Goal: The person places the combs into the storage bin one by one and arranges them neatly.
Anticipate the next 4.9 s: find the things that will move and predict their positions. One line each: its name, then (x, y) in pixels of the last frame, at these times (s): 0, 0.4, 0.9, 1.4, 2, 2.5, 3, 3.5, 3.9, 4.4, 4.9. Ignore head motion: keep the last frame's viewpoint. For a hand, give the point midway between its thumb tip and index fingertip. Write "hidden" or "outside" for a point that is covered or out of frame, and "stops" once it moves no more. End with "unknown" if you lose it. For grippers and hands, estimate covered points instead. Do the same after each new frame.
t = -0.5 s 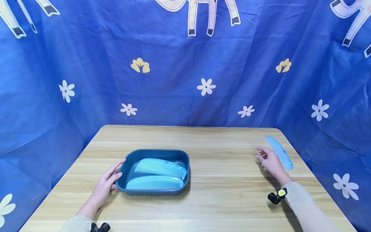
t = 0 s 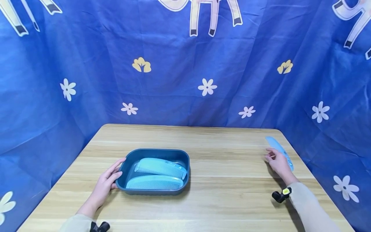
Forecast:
light blue plastic comb: (280, 151) (280, 151) (279, 151) (279, 151) (279, 154) (277, 152) (269, 150) (256, 150) (250, 148) (242, 148) (233, 149)
right hand: (258, 153) (267, 150) (274, 152) (274, 155) (276, 156) (276, 155) (268, 150) (254, 149) (247, 148) (239, 147) (231, 148)

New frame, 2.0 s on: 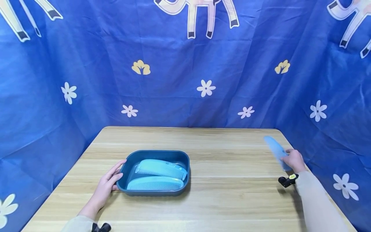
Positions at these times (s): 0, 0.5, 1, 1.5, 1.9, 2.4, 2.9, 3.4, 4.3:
light blue plastic comb: (278, 153) (276, 152) (268, 149) (255, 150) (249, 148) (241, 147) (232, 148) (221, 150) (193, 153)
right hand: (276, 156) (275, 154) (267, 149) (253, 149) (247, 148) (239, 147) (231, 148) (220, 150) (192, 153)

